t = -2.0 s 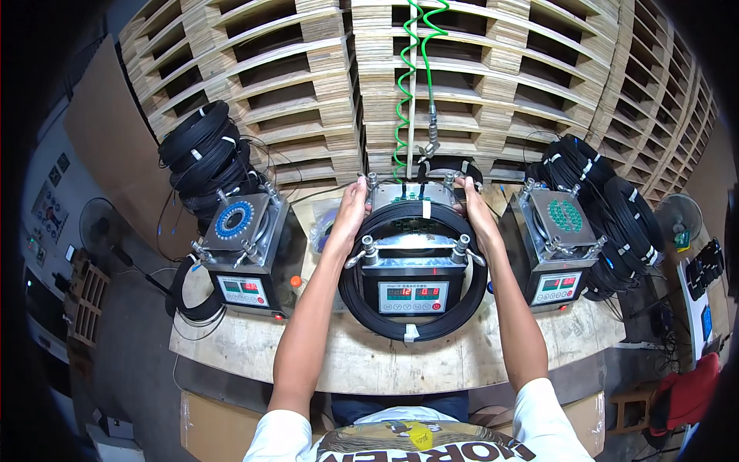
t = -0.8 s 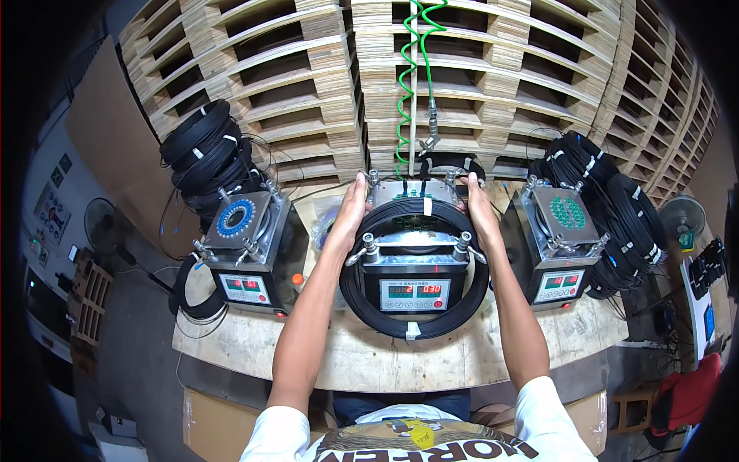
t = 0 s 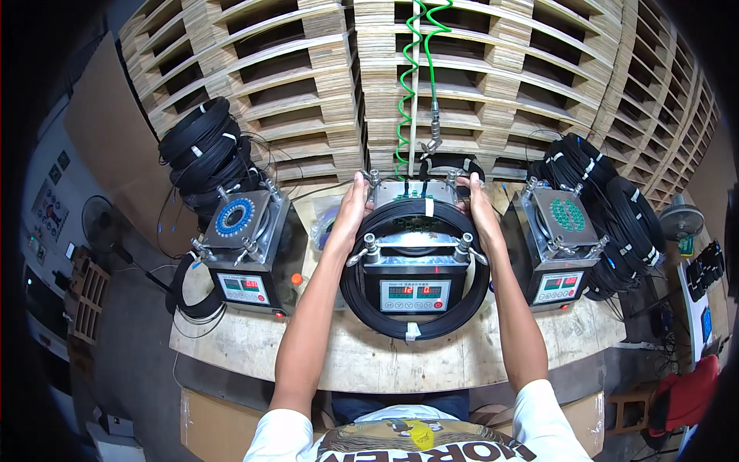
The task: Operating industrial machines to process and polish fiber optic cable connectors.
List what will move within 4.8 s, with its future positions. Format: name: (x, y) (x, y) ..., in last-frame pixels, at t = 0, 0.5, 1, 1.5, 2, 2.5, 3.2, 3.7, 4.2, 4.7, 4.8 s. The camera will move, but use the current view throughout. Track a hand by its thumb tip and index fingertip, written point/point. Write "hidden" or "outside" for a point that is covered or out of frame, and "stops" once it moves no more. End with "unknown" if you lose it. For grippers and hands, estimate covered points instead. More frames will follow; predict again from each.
metal clamp lever: (461, 178) (461, 178) (461, 178) (458, 178) (458, 176) (448, 173) stops
left hand: (358, 174)/(366, 182) (356, 174)/(361, 181) (352, 177)/(354, 180) (359, 178)/(360, 182) (362, 178)/(360, 181) (365, 179)/(360, 180) (359, 169)/(363, 176) (363, 168)/(369, 167) (374, 154)/(396, 175) (361, 244)/(344, 239) (363, 260)/(344, 254)
right hand: (476, 174)/(457, 183) (481, 174)/(463, 179) (469, 168)/(458, 181) (455, 169)/(454, 173) (459, 170)/(453, 169) (443, 175)/(459, 173) (461, 178)/(460, 169) (466, 193)/(460, 189) (462, 194)/(458, 189) (468, 190)/(461, 187) (467, 190)/(460, 186)

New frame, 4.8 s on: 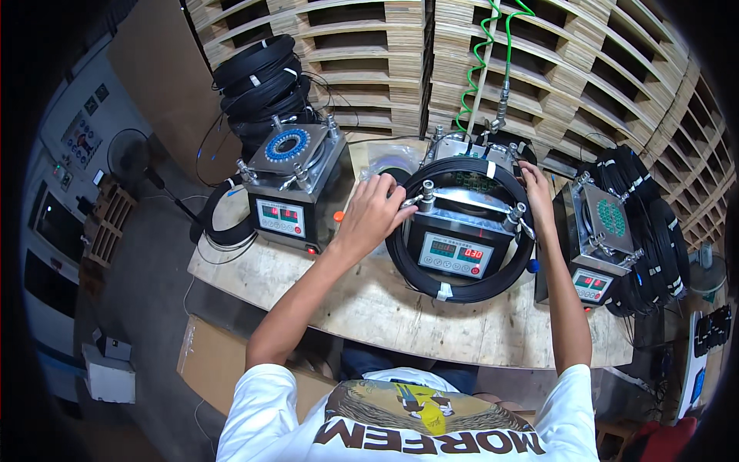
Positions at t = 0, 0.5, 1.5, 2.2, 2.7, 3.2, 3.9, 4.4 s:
metal clamp lever: (412, 202) (414, 201) (444, 202) stops
metal clamp lever: (527, 229) (527, 229) (527, 227) (499, 219) stops
left hand: (416, 208)/(397, 198) (415, 206)/(397, 209) (434, 201)/(419, 165) (438, 200)/(421, 167) (441, 203)/(422, 167) (439, 204)/(423, 169) (466, 161)/(458, 150) (465, 149)/(461, 145)
right hand: (523, 168)/(516, 164) (524, 172)/(516, 166) (518, 235)/(526, 234) (485, 221)/(497, 224) (490, 151)/(496, 141) (489, 162)/(484, 158) (492, 165)/(497, 156) (488, 164)/(493, 154)

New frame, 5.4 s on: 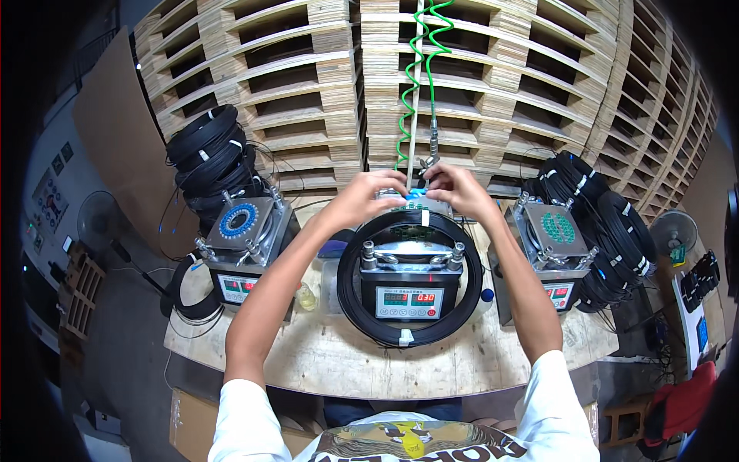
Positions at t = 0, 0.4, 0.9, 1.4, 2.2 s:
coiled black fiber optic cable: (410, 277) (410, 277) (410, 277) (411, 277) (414, 253)
left hand: (402, 203)/(405, 191) (412, 211)/(414, 203) (399, 204)/(407, 197) (385, 213)/(397, 203) (386, 191)/(399, 171)
right hand: (430, 196)/(427, 180) (420, 216)/(420, 198) (437, 203)/(436, 195) (453, 221)/(441, 208) (447, 193)/(439, 177)

